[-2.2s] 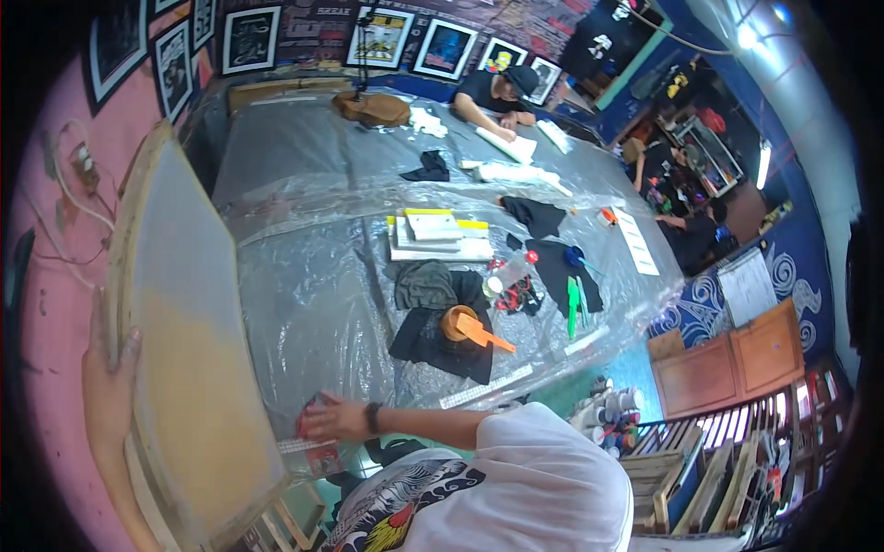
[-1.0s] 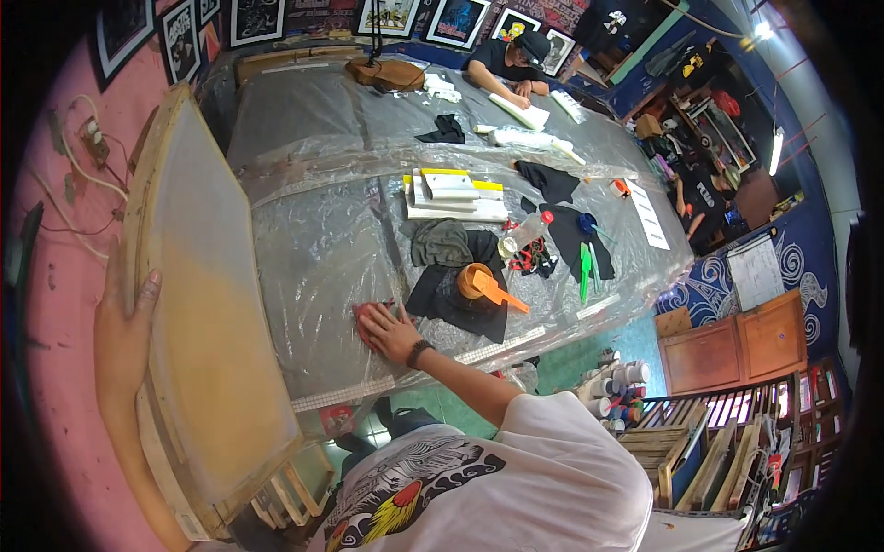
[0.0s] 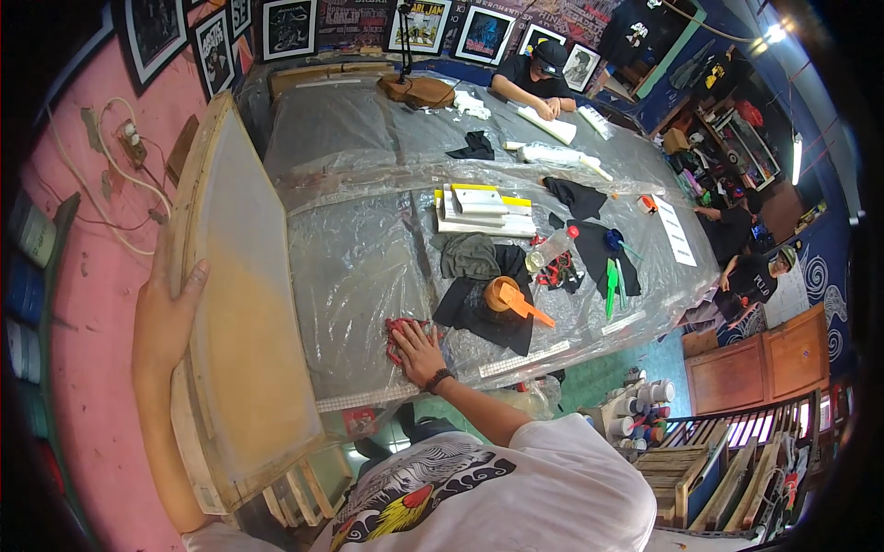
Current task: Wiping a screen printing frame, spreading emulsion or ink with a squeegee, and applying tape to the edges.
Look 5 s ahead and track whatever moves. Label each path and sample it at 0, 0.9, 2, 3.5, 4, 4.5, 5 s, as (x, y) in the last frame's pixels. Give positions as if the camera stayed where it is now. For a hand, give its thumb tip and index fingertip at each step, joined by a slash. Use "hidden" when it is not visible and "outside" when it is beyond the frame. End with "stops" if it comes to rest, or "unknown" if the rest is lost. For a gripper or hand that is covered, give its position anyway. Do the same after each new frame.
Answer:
wooden screen printing frame: (242, 304) (251, 304) (252, 321) (262, 308) (268, 298) (267, 291) hidden
red rag: (401, 335) (399, 337) (491, 216) (508, 255) stops
right hand: (401, 351)/(396, 331) (404, 351)/(398, 332) (507, 210)/(502, 200) (505, 261)/(500, 261) (556, 274)/(561, 267) (582, 252)/(581, 254) (583, 268)/(591, 261)

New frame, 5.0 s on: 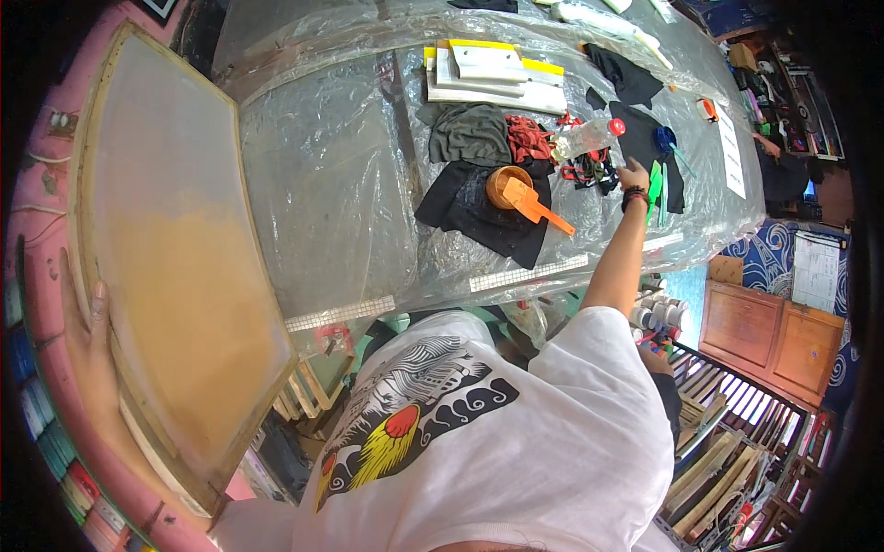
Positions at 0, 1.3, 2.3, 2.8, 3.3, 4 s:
wooden screen printing frame: hidden (179, 285) (165, 302) (158, 291) (153, 287) (146, 299)
black fabric scraps with red strip: (594, 168) (734, 113) (351, 195) (372, 116) (372, 210) (352, 291)
right hand: (616, 164)/(626, 157) (754, 128)/(751, 122) (348, 214)/(368, 179) (368, 123)/(374, 101) (371, 240)/(383, 193) (373, 328)/(353, 279)

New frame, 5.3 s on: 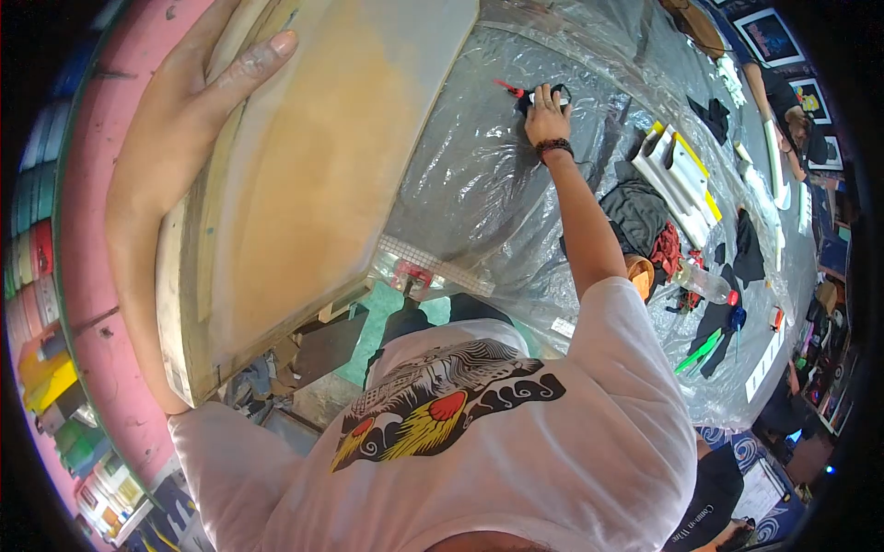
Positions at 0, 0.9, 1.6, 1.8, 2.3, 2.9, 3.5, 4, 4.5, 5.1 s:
wooden screen printing frame: (318, 138) (313, 112) (358, 73) (350, 78) (366, 89) (361, 112) (349, 138) (317, 152) (315, 139) (407, 50)
black fabric scraps with red strip: (541, 99) (461, 81) (544, 72) (486, 90) (498, 109) (564, 91) (526, 140) (552, 181) (538, 233) (589, 118)
left hand: (285, 39)/outside (276, 48)/outside (283, 41)/outside (271, 51)/outside (279, 44)/outside (280, 38)/outside (282, 22)/outside (270, 20)/outside (273, 21)/outside (249, 42)/outside
right hand: (533, 110)/(539, 89) (456, 97)/(455, 72) (530, 79)/(540, 58) (484, 106)/(484, 83) (497, 132)/(502, 109) (553, 101)/(563, 84) (520, 160)/(527, 136) (540, 203)/(557, 182) (523, 246)/(551, 234) (573, 121)/(591, 118)

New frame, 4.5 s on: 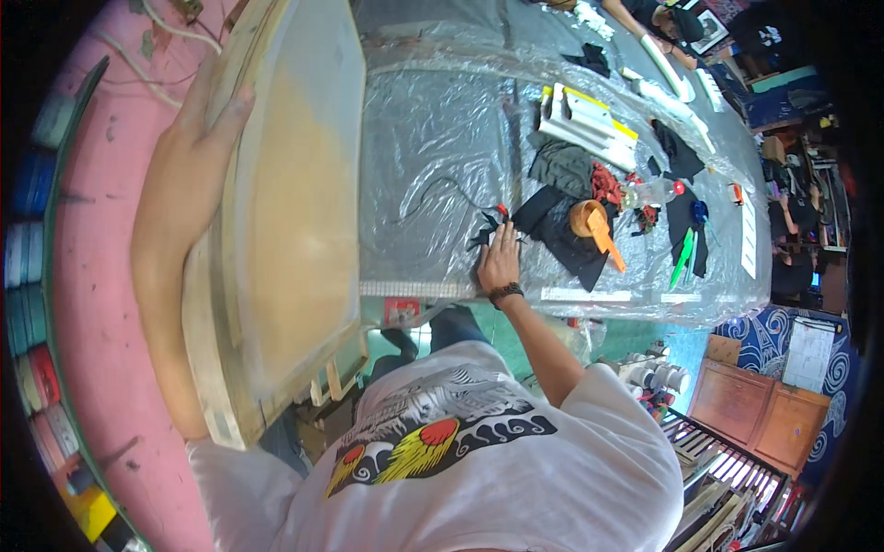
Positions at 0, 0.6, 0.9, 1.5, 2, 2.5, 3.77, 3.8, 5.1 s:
wooden screen printing frame: (290, 186) (335, 102) (338, 110) (330, 179) (322, 161) (316, 143) (321, 107) (322, 106) (348, 116)
black fabric scraps with red strip: (493, 229) (492, 116) (490, 191) (478, 270) (456, 237) (481, 183) (430, 177) (434, 186) (456, 218)
left hand: (240, 95)/(212, 62) (220, 119)/(210, 79) (228, 114)/(222, 77) (244, 93)/(240, 53) (236, 105)/(230, 64) (244, 97)/(226, 62) (224, 117)/(207, 75) (222, 119)/(204, 75) (259, 102)/(237, 62)
right hand: (486, 246)/(504, 225) (480, 124)/(495, 115) (493, 206)/(495, 188) (485, 267)/(480, 258) (454, 262)/(461, 235) (467, 200)/(489, 177) (428, 201)/(440, 171) (430, 219)/(441, 189) (447, 247)/(457, 218)

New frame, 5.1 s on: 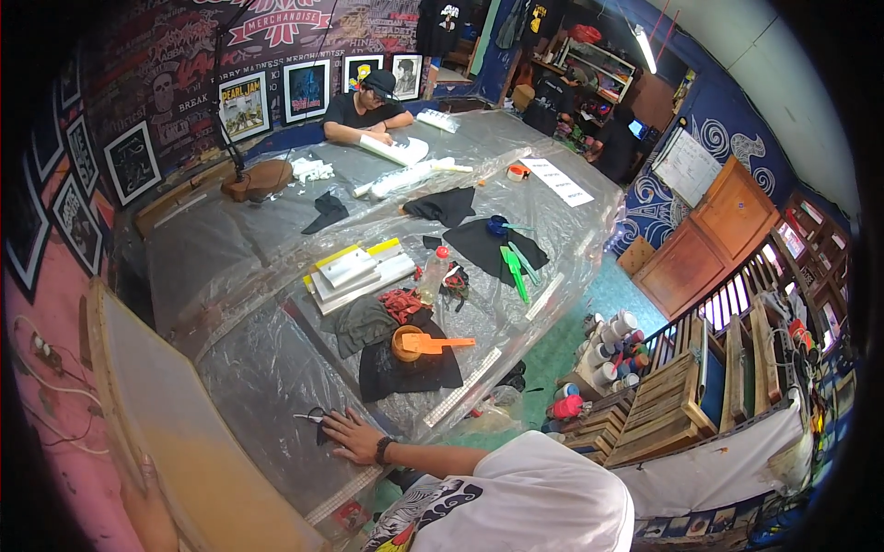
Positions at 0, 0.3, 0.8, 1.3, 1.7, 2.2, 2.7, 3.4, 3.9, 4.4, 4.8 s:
wooden screen printing frame: (186, 435) (186, 435) (187, 452) (178, 464) (166, 451) (169, 446) (170, 473) (177, 500) (172, 493) (181, 458) (179, 465)
black fabric scraps with red strip: (323, 426) (322, 424) (319, 433) (306, 388) (232, 355) (227, 398) (280, 459) (175, 508) (179, 427) (185, 462) (209, 508)
left hand: (140, 458)/(112, 433) (140, 459)/(113, 434) (140, 467)/(114, 446) (144, 462)/(109, 438) (151, 483)/(100, 449) (157, 472)/(105, 438) (143, 471)/(103, 451) (124, 485)/(94, 466) stops
right hand: (336, 450)/(325, 425) (335, 450)/(326, 426) (330, 438)/(322, 421) (309, 410)/(307, 377) (233, 376)/(229, 347) (240, 419)/(220, 405) (298, 480)/(284, 472) (207, 533)/(171, 498) (189, 452)/(181, 419) (218, 520)/(192, 485) outside/(209, 509)

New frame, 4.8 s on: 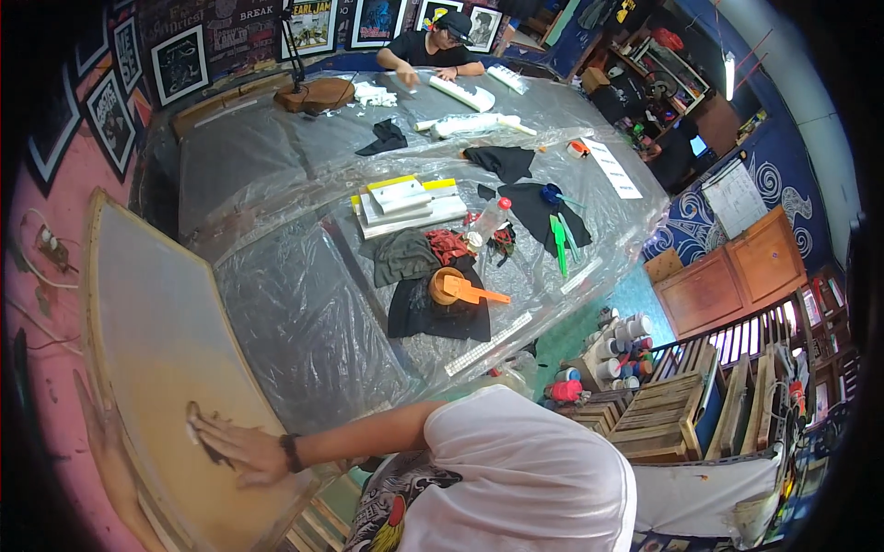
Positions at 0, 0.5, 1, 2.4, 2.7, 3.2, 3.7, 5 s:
wooden screen printing frame: (180, 379) (169, 378) (159, 381) (190, 444) (191, 429) (202, 359) (197, 351) (208, 375)
black fabric scraps with red strip: (204, 432) (179, 420) (199, 472) (292, 337) (292, 337) (296, 302) (313, 196) (323, 283)
left hand: (106, 405)/(80, 372) (104, 417)/(79, 380) (115, 408)/(80, 376) (122, 379)/(88, 344) (130, 379)/(94, 355) (153, 380)/(105, 350) (150, 378)/(104, 348) (183, 368)/(123, 338)
right hand: (241, 488)/(203, 432) (212, 474)/(177, 421) (237, 493)/(192, 462) outside (335, 411)/(304, 391) (298, 314)/(295, 311) (315, 199)/(311, 193) (280, 258)/(272, 243)

